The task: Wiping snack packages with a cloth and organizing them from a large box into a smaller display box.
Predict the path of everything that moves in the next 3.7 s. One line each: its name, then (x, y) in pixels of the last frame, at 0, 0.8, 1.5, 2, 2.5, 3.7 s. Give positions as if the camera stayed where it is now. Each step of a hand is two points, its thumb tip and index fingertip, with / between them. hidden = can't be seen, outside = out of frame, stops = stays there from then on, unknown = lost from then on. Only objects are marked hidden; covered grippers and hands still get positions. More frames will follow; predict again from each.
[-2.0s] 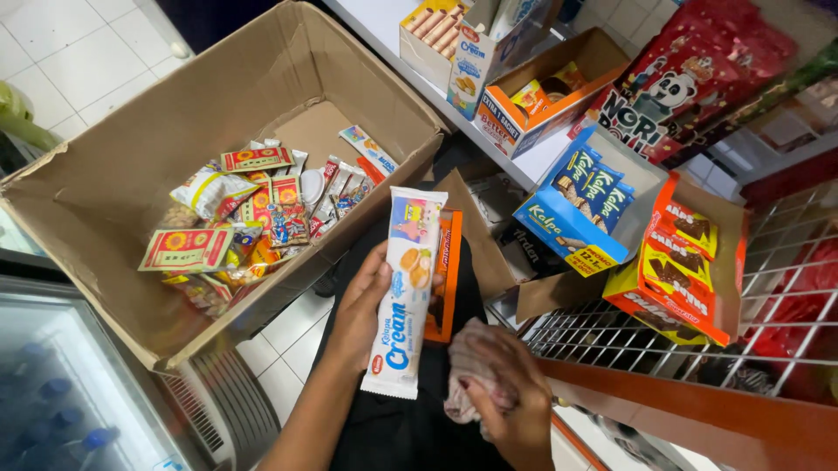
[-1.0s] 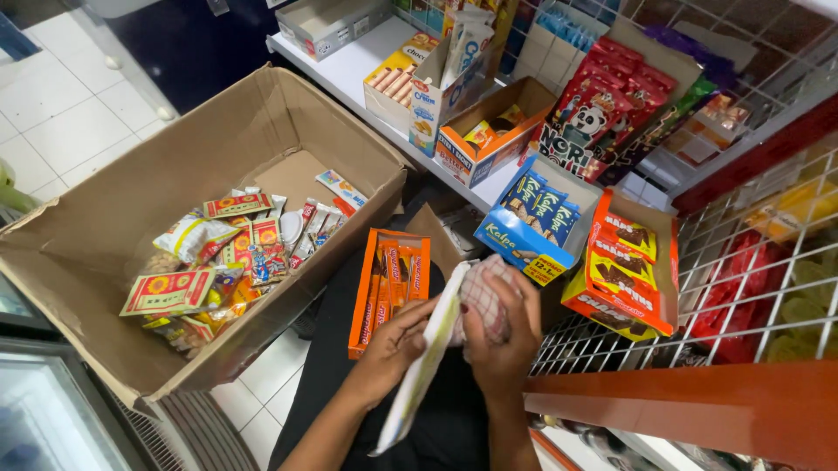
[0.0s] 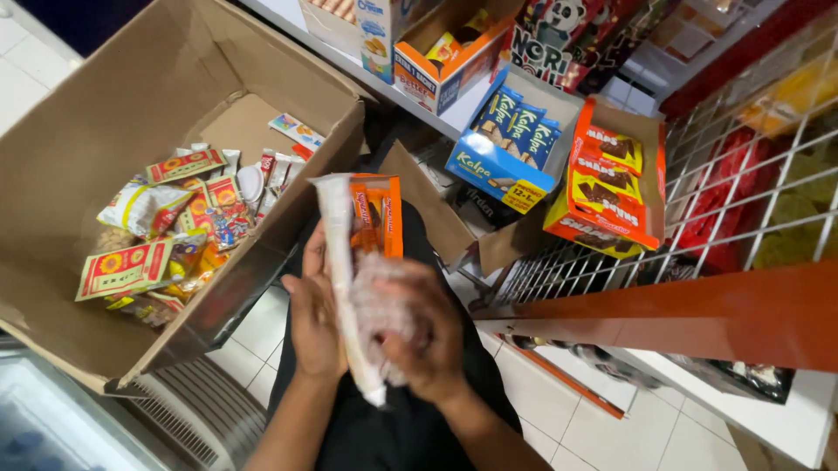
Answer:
pink checked cloth: (385, 311) (366, 344) (390, 331) (435, 309) (457, 299) (388, 337)
long white Cream biscuit pack: (346, 285) (347, 265) (289, 227) outside outside outside
left hand: (292, 274)/(332, 216) (315, 244)/(338, 216) (258, 204)/(263, 176) outside outside (276, 268)/(269, 246)
right hand: (378, 341)/(384, 289) (356, 363)/(341, 341) (388, 339)/(384, 298) (436, 311)/(438, 278) (463, 304)/(467, 278) (386, 349)/(376, 326)

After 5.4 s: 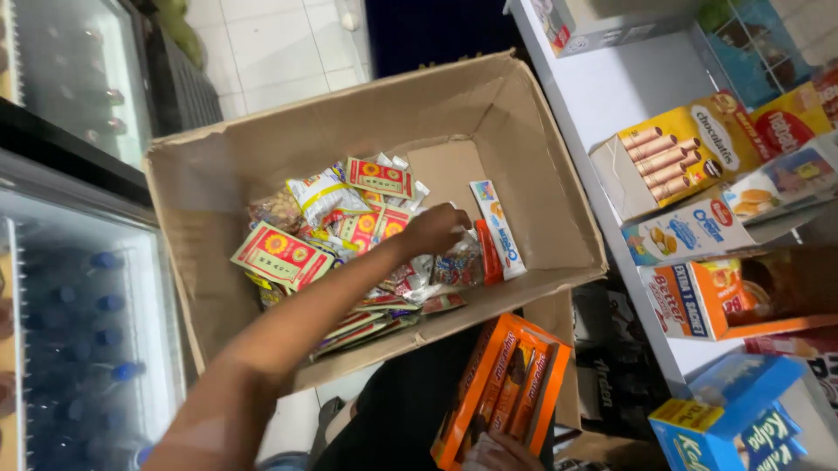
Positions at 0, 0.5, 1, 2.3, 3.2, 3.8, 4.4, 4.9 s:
orange and yellow Snaps packet: (487, 251) (481, 256) (445, 185) (562, 459) outside outside outside outside
left hand: (458, 239)/(465, 228) (471, 236)/(464, 224) (434, 189)/(428, 187) (496, 431)/(488, 420) (484, 470)/(538, 389) outside/(540, 391) outside/(570, 439) outside

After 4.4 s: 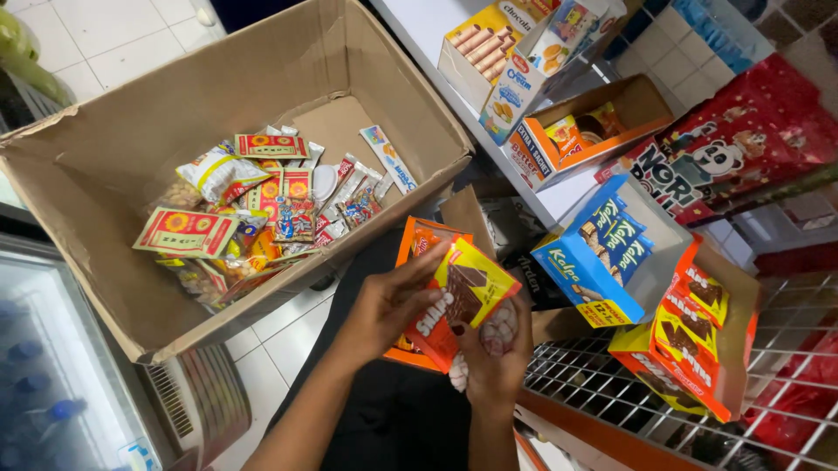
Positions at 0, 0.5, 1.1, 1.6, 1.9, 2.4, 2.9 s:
pink checked cloth: (490, 340) (510, 279) (493, 280) (486, 306) (490, 321) (510, 409) (533, 442)
orange and yellow Snaps packet: (458, 301) (450, 329) (436, 306) (453, 296) (467, 267) (687, 316) (710, 317)
left hand: (439, 300)/(448, 246) (438, 313)/(470, 257) (443, 313)/(455, 255) (445, 288)/(463, 263) (455, 291)/(460, 265) (670, 295)/(678, 274) (718, 305)/(723, 305)
right hand: (462, 323)/(495, 286) (496, 287)/(513, 255) (488, 291)/(501, 255) (466, 305)/(496, 272) (477, 324)/(510, 295) (487, 413)/(516, 383) (508, 443)/(533, 408)

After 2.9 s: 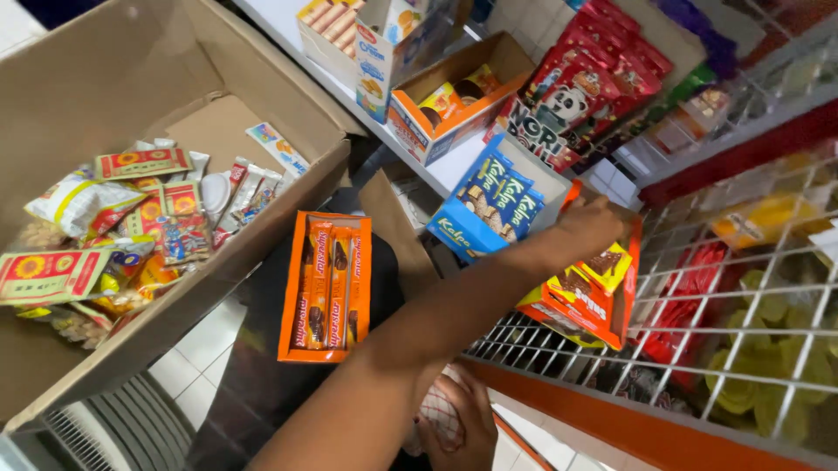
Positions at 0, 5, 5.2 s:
pink checked cloth: (439, 412) (372, 242) (234, 186)
long white Cream biscuit pack: (278, 149) (197, 137) (187, 179)
left hand: (606, 248)/(612, 246) (171, 124)/(150, 120) (120, 164)/(133, 145)
right hand: (417, 418)/(435, 379) (382, 256)/(390, 226) (231, 179)/(250, 137)

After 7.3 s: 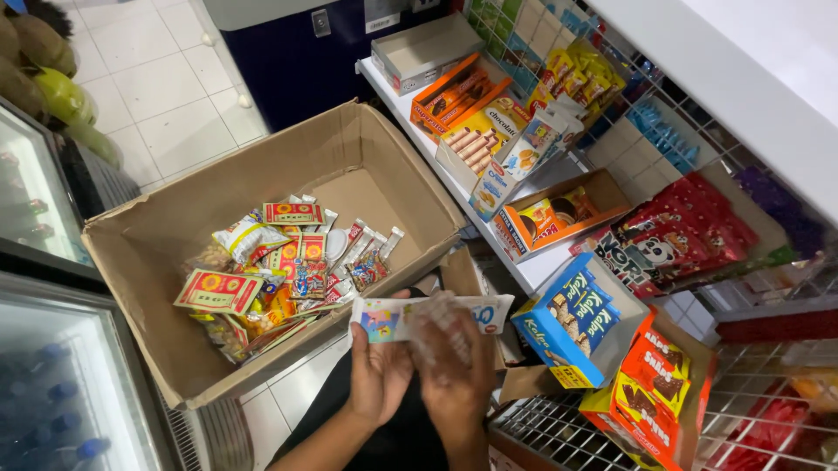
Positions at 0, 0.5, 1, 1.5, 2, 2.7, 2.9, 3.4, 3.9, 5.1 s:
pink checked cloth: (443, 330) (451, 378) (412, 348) (424, 382) (443, 385) (475, 363) (501, 322) (491, 398) (517, 414) (456, 374)
long white Cream biscuit pack: (429, 317) (408, 318) (379, 359) (409, 351) (409, 354) (438, 366) (438, 372) (450, 237) (539, 114) (520, 151)
left hand: (351, 322)/(409, 293) (329, 286)/(390, 272) (385, 312)/(411, 303) (410, 315)/(427, 291) (416, 336)/(426, 286) (439, 342)/(463, 332) (449, 357)/(469, 346) (454, 226)/(459, 207) (537, 123)/(527, 85) (293, 282)/(287, 264)
right hand: (423, 342)/(423, 320) (465, 357)/(471, 330) (388, 380)/(409, 335) (415, 395)/(423, 368) (428, 400)/(440, 366) (456, 379)/(480, 346) (491, 333)/(514, 301) (479, 413)/(493, 379) (506, 426)/(522, 395) (453, 394)/(456, 355)

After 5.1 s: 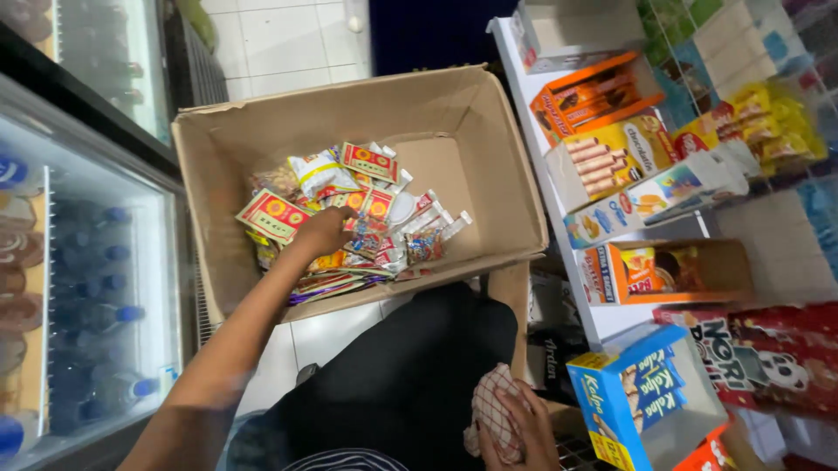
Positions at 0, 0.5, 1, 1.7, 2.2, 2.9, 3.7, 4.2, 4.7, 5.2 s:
pink checked cloth: (495, 409) (490, 398) (487, 389) (471, 397) (490, 385) (476, 377) outside (524, 465) outside outside
yellow Sukro snack bag: (322, 173) (322, 173) (313, 174) (356, 186) (466, 361) (442, 351) (456, 365) (487, 390) (525, 407) (661, 409)
small multicolored candy packet: (367, 235) (413, 234) (454, 233) stops
left hand: (357, 235)/(357, 215) (392, 232)/(392, 214) (346, 180)/(349, 148) (352, 197)/(353, 170) (444, 403)/(475, 334) (417, 363)/(441, 351) (429, 360)/(454, 349) (472, 404)/(483, 363) (498, 438)/(510, 377) (624, 412)/(635, 355)

